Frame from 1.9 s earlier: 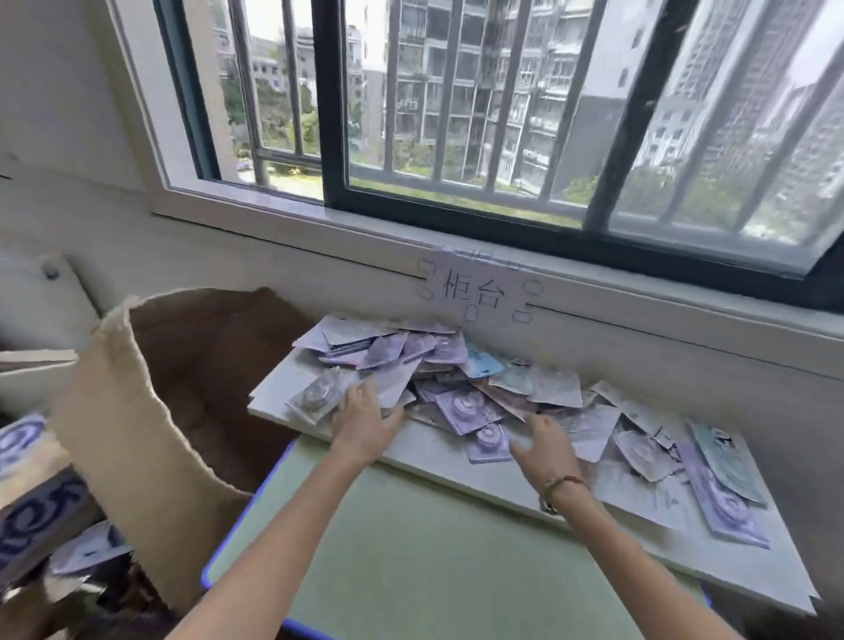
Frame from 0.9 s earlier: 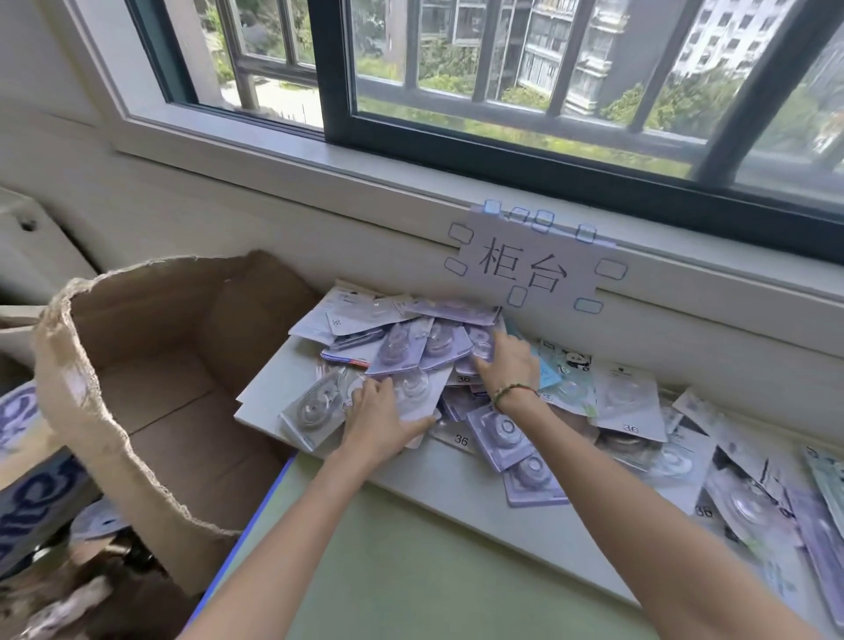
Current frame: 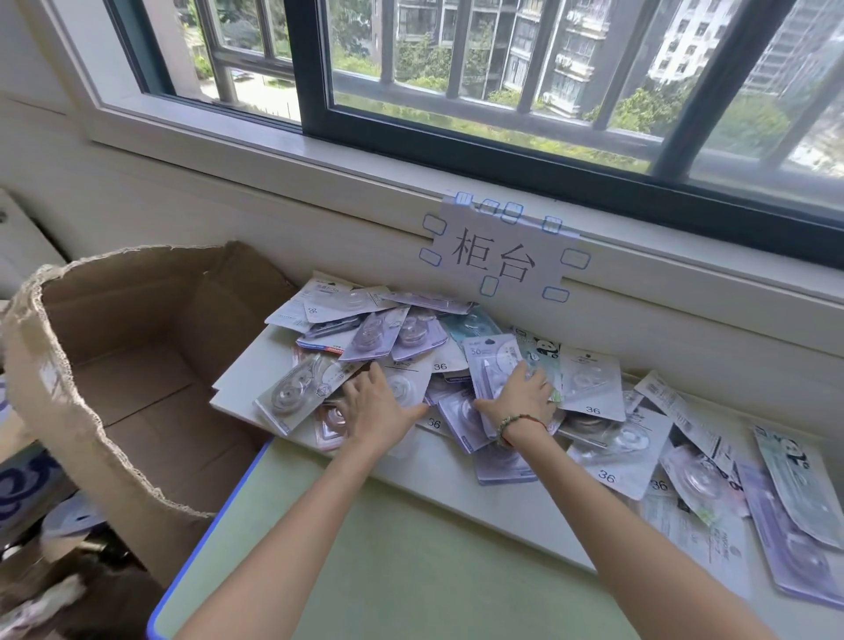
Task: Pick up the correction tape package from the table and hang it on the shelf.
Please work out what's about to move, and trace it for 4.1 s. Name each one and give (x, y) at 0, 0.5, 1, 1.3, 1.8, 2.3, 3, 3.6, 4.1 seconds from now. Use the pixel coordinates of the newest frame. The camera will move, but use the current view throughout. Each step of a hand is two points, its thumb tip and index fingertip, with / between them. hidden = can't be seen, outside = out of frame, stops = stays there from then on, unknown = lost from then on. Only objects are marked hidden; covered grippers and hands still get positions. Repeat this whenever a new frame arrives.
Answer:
white correction tape package: (404, 385) (397, 400) (427, 429) (494, 495) outside hidden hidden hidden hidden
purple correction tape package: (493, 371) (510, 391) (569, 431) (691, 598) hidden hidden hidden hidden hidden
left hand: (428, 400)/(367, 357) (427, 428)/(356, 380) (460, 456)/(381, 395) (541, 541)/(452, 432) outside unknown
right hand: (474, 398)/(526, 361) (491, 432)/(551, 380) (531, 457)/(615, 413) (620, 601)/(757, 599) unknown

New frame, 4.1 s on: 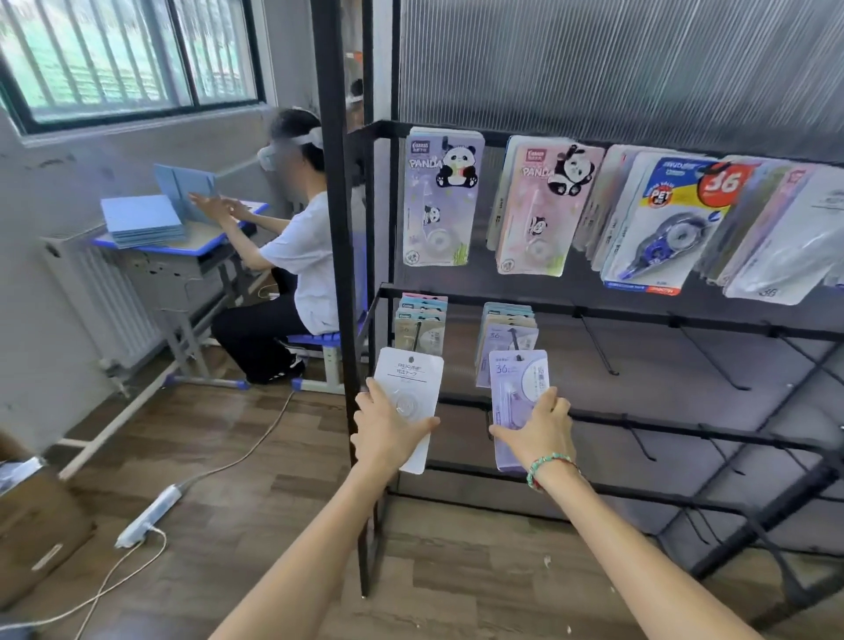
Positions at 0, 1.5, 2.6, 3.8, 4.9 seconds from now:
white correction tape package: (406, 401) (416, 360) (426, 358) hidden hidden
purple correction tape package: (518, 400) (513, 371) (517, 367) hidden hidden
left hand: (440, 416)/(366, 376) (444, 380)/(381, 342) (417, 430)/(373, 379) unknown
right hand: (490, 424)/(554, 383) (484, 396)/(547, 361) (486, 433)/(513, 393) unknown

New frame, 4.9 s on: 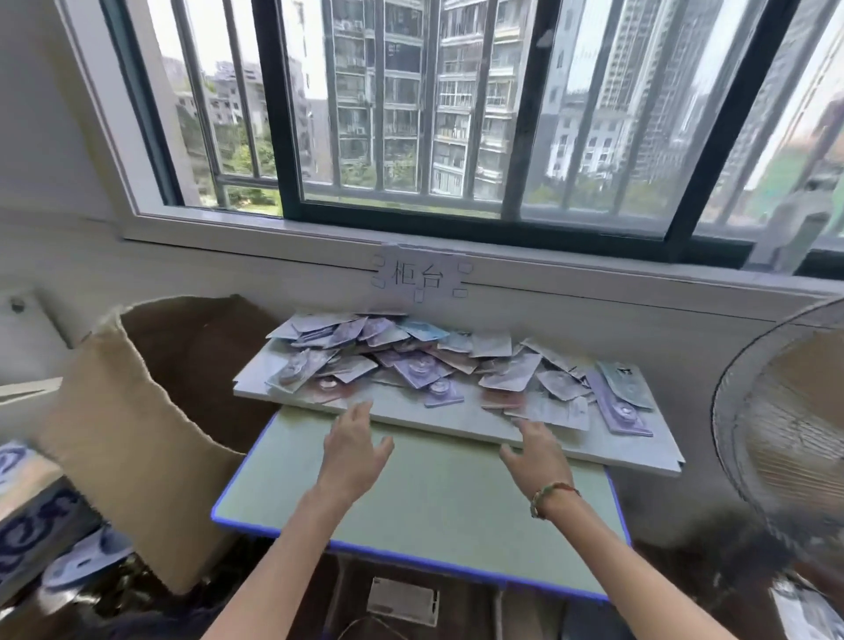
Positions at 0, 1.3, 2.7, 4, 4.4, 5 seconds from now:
blue correction tape package: (423, 330) (423, 330) (467, 342) (455, 335) (524, 395) outside
white correction tape package: (491, 344) (489, 328) (507, 342) (538, 349) (654, 500) hidden
left hand: (388, 434)/(366, 399) (428, 356)/(432, 348) (460, 355)/(453, 325) (474, 350)/(435, 317) (542, 429)/(512, 370) unknown
right hand: (504, 444)/(514, 419) (486, 339)/(504, 336) (497, 355)/(517, 342) (512, 363)/(580, 354) (612, 485)/(766, 537) unknown

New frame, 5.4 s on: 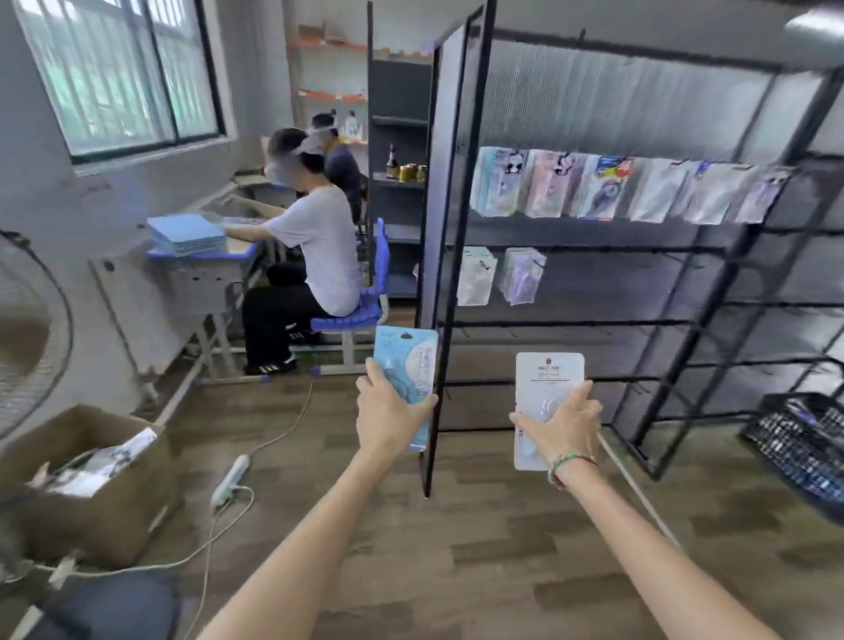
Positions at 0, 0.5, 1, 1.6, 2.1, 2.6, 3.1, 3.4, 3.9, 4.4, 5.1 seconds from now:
blue correction tape package: (405, 379) (490, 327) (497, 288) (493, 284) (489, 282) (490, 279) (500, 271) (500, 271) hidden hidden hidden
white correction tape package: (549, 405) (591, 354) (571, 299) (549, 287) (541, 286) (538, 281) (539, 277) (539, 277) hidden hidden hidden
left hand: (435, 393)/(368, 357) (510, 343)/(461, 314) (513, 301)/(472, 282) (503, 299)/(466, 279) (503, 297)/(465, 278) (503, 295)/(460, 274) (504, 296)/(469, 272) (474, 313)/(444, 290) (323, 454)/(261, 446) outside outside
right hand: (512, 412)/(592, 381) (561, 361)/(622, 338) (551, 307)/(593, 286) (534, 296)/(564, 276) (525, 296)/(558, 275) (521, 292)/(556, 273) (524, 299)/(544, 279) (504, 302)/(512, 278) (372, 398)/(358, 365) (71, 583)/(27, 541) outside

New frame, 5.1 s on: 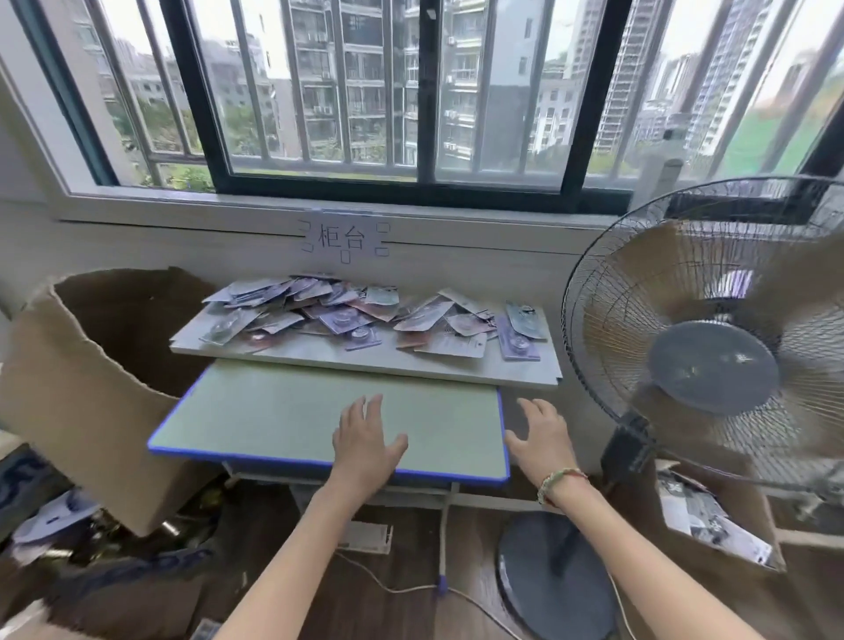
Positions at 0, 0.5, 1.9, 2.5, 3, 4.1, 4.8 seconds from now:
beige correction tape package: (413, 309) (413, 309) (422, 301) (428, 313) (414, 297) outside hidden
white correction tape package: (426, 315) (426, 315) (465, 318) (466, 317) (466, 306) hidden hidden
left hand: (401, 427)/(374, 391) (390, 329)/(373, 307) (429, 306)/(420, 297) (440, 318)/(416, 305) (427, 311)/(394, 284) outside unknown
right hand: (506, 430)/(520, 399) (472, 347)/(485, 332) (462, 320)/(480, 310) (449, 324)/(481, 312) (444, 314)/(488, 293) unknown

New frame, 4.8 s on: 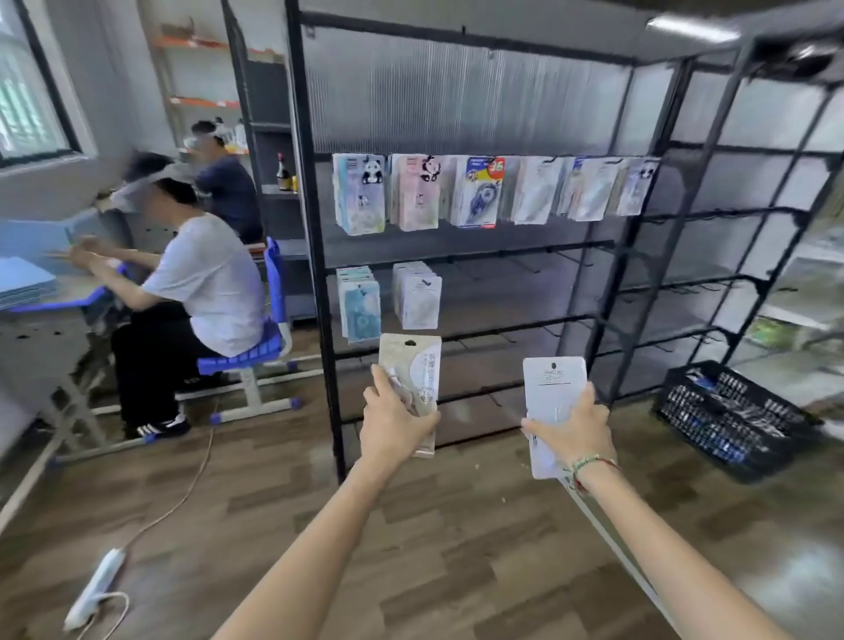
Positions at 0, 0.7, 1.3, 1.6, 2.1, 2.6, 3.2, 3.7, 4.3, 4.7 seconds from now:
beige correction tape package: (409, 387) (486, 301) (483, 300) (483, 300) (484, 302) (472, 295) (455, 282) stops
white correction tape package: (555, 410) (582, 313) (550, 297) (545, 299) (540, 301) (526, 296) (503, 282) (502, 275) stops
left hand: (438, 409)/(373, 364) (508, 313)/(466, 290) (501, 310)/(462, 295) (501, 311)/(460, 293) (501, 314)/(462, 294) (488, 305)/(448, 285) (469, 288)/(433, 274) (475, 291)/(433, 270) (501, 314)/(472, 299) (444, 349)/(409, 337)
right hand: (524, 421)/(580, 386) (561, 316)/(601, 293) (541, 302)/(561, 282) (537, 304)/(555, 284) (533, 305)/(551, 281) (516, 299)/(538, 275) (491, 280)/(514, 263) (495, 282)/(522, 266) (524, 306)/(524, 292) (470, 327)/(459, 305)

